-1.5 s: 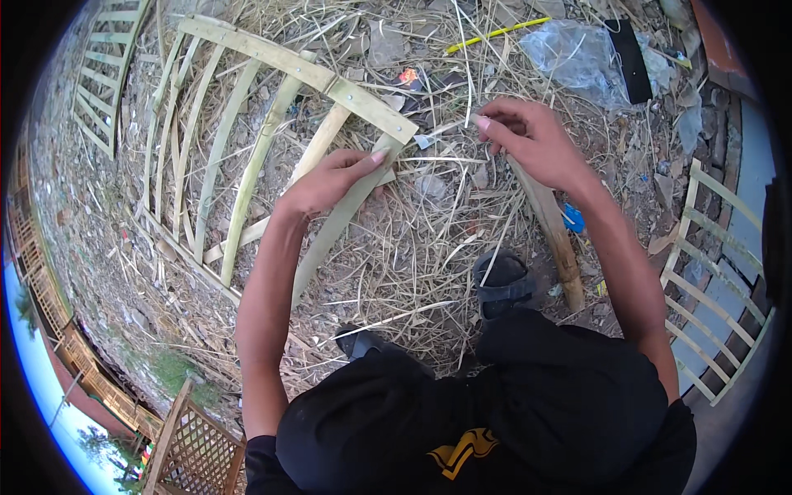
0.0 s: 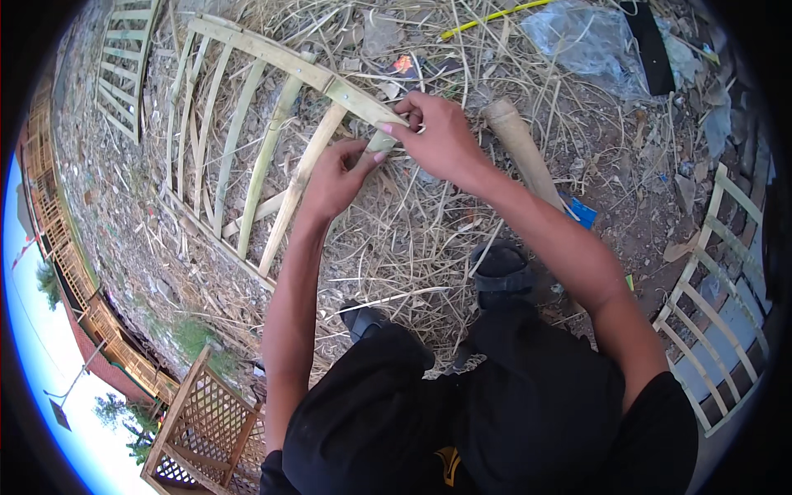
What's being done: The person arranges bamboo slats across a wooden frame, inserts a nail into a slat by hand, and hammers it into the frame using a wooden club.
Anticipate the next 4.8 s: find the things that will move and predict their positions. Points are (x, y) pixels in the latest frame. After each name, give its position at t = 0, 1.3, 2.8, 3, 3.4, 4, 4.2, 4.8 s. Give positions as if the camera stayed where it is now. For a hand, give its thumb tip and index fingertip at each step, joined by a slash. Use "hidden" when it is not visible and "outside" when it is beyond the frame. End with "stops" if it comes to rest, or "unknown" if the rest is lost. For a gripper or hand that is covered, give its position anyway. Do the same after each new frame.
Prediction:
greenish bamboo slat: (375, 148) (313, 246) stops
left hand: (385, 159)/(376, 160) (398, 160)/(377, 135) (371, 160)/(363, 139) (363, 155)/(362, 138) (387, 158)/(383, 143) (385, 147)/(379, 144) (382, 149)/(377, 147) (364, 142)/(356, 139)
right hand: (384, 129)/(401, 116) (623, 62)/(625, 56) (400, 148)/(400, 143) (397, 148)/(394, 142) (379, 157)/(386, 150) (379, 157)/(386, 142) (428, 139)/(438, 125) (565, 206)/(573, 194)

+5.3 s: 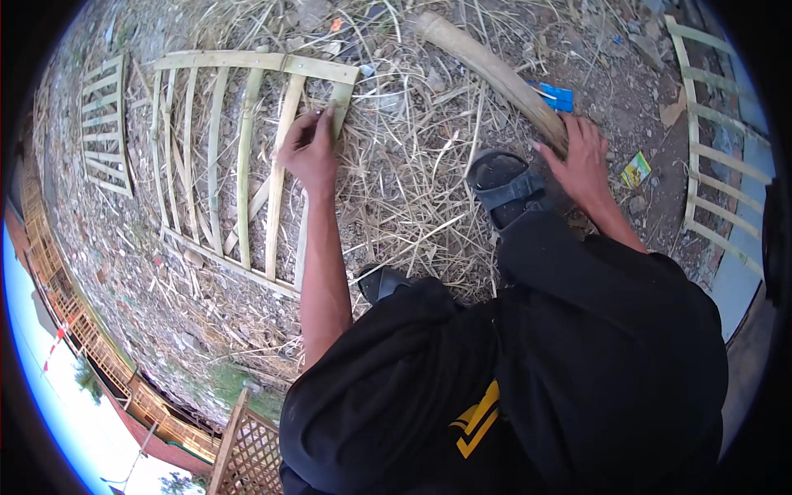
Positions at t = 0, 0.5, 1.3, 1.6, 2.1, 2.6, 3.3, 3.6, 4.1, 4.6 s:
wooden club: (514, 87) (500, 58) (372, 113) (372, 109) (385, 101) (406, 111) (389, 84) (384, 83) (389, 81) (403, 99)
small metal nail: (332, 106) (339, 101) (343, 105) (345, 101) stops
left hand: (326, 111)/(319, 111) (333, 107)/(327, 108) (344, 105)/(336, 105) (347, 105)/(340, 104) stops
right hand: (543, 141)/(562, 116) (537, 133)/(551, 122) (459, 162)/(468, 124) (460, 159)/(466, 121) (474, 153)/(483, 122) (485, 158)/(489, 123) (480, 147)/(490, 125) (478, 148)/(488, 125) (481, 143)/(490, 133) (487, 157)/(496, 138)

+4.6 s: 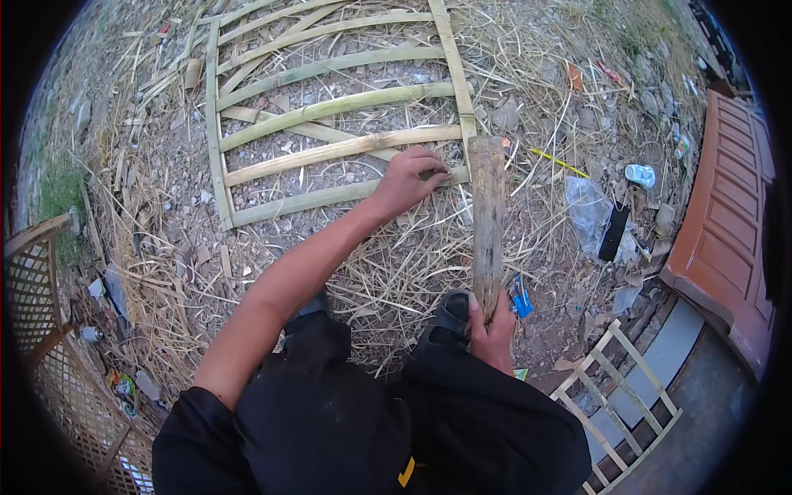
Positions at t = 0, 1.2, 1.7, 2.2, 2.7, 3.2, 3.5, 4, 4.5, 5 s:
wooden club: (488, 229) (474, 235) (519, 223) (497, 225) (493, 222) (515, 220) (513, 216) (474, 230) (501, 225) (496, 220)
left hand: (447, 178)/(444, 169) (444, 177)/(441, 169) (441, 174)/(438, 166) (443, 175)/(440, 166) (438, 177)/(436, 169) (440, 174)/(440, 167) (435, 174)/(434, 167) (437, 178)/(436, 170) (422, 194)/(420, 163) (421, 187)/(425, 164)
right hand: (470, 298)/(481, 293) (475, 293)/(485, 288) (486, 296)/(493, 294) (482, 289)/(486, 286) (481, 288)/(482, 284) (480, 291)/(484, 288) (479, 287)/(486, 281) (477, 287)/(486, 283) (486, 285)/(487, 287) (480, 281)/(482, 283)

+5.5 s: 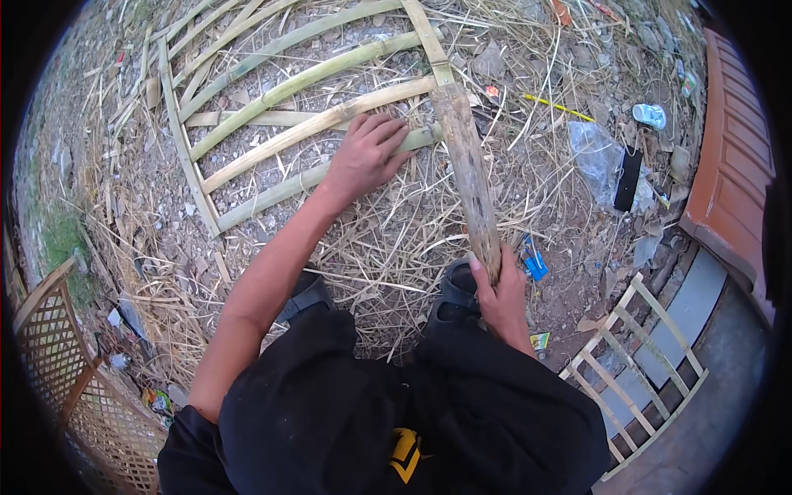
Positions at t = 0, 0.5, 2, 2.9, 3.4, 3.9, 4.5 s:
wooden club: (473, 183) (484, 173) (504, 192) (479, 185) (466, 240) (453, 226) (479, 238)
left hand: (408, 154)/(407, 127) (396, 134)/(397, 114) (397, 132)/(396, 116) (430, 139)/(425, 133) (430, 139)/(431, 131) (429, 137)/(429, 128) (421, 141)/(417, 128)
right hand: (474, 259)/(488, 247) (490, 252)/(502, 241) (495, 264)/(499, 262) (474, 259)/(475, 257) (484, 305)/(496, 293) (467, 292)/(485, 284) (481, 304)/(499, 290)

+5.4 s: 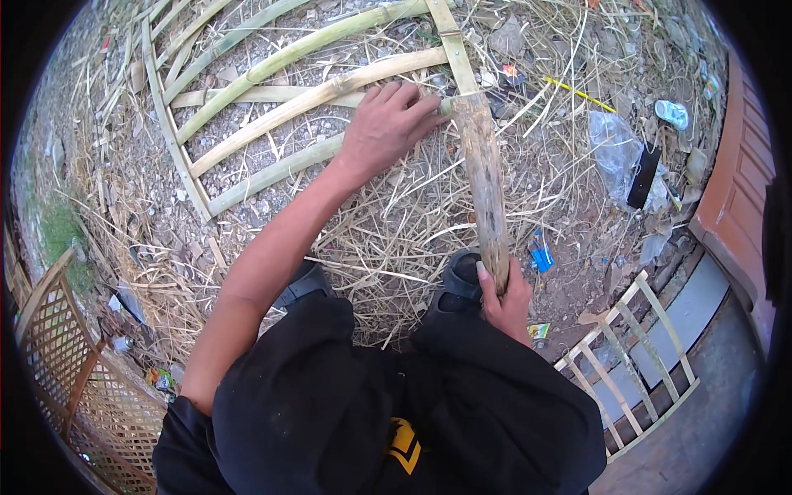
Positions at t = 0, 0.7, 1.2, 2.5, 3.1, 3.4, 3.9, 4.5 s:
wooden club: (486, 192) (472, 185) (487, 174) (481, 163) (569, 142) (532, 136) (485, 160) (481, 171)
left hand: (439, 121)/(429, 99) (423, 112)/(422, 103) (421, 107)/(412, 87) (428, 106)/(408, 80) (418, 103)/(397, 65) (417, 104)/(398, 55) (420, 103)/(404, 56) (401, 125)/(410, 100)
right hand: (480, 269)/(495, 258) (472, 262)/(486, 251) (485, 248)/(500, 238) (495, 240)/(509, 228) (507, 237)/(520, 226) (507, 237)/(520, 227) (490, 241)/(500, 230) (484, 248)/(498, 239)

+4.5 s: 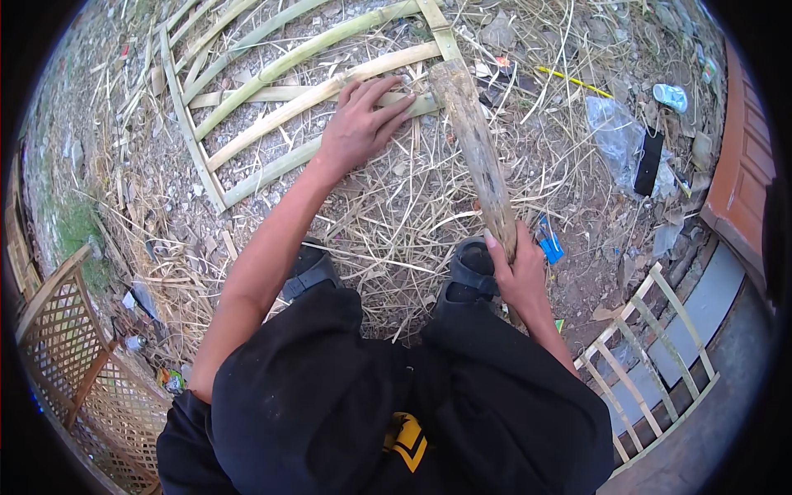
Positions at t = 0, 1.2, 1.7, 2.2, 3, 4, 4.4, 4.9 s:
wooden club: (483, 161) (482, 175) (468, 144) (495, 167) (494, 169) (483, 198) (482, 196) (482, 186)
right hand: (489, 235)/(504, 228) (500, 249)/(517, 240) (498, 215)/(517, 205) (524, 234)/(540, 220) (516, 243)/(532, 231) (490, 259)/(506, 252) stops

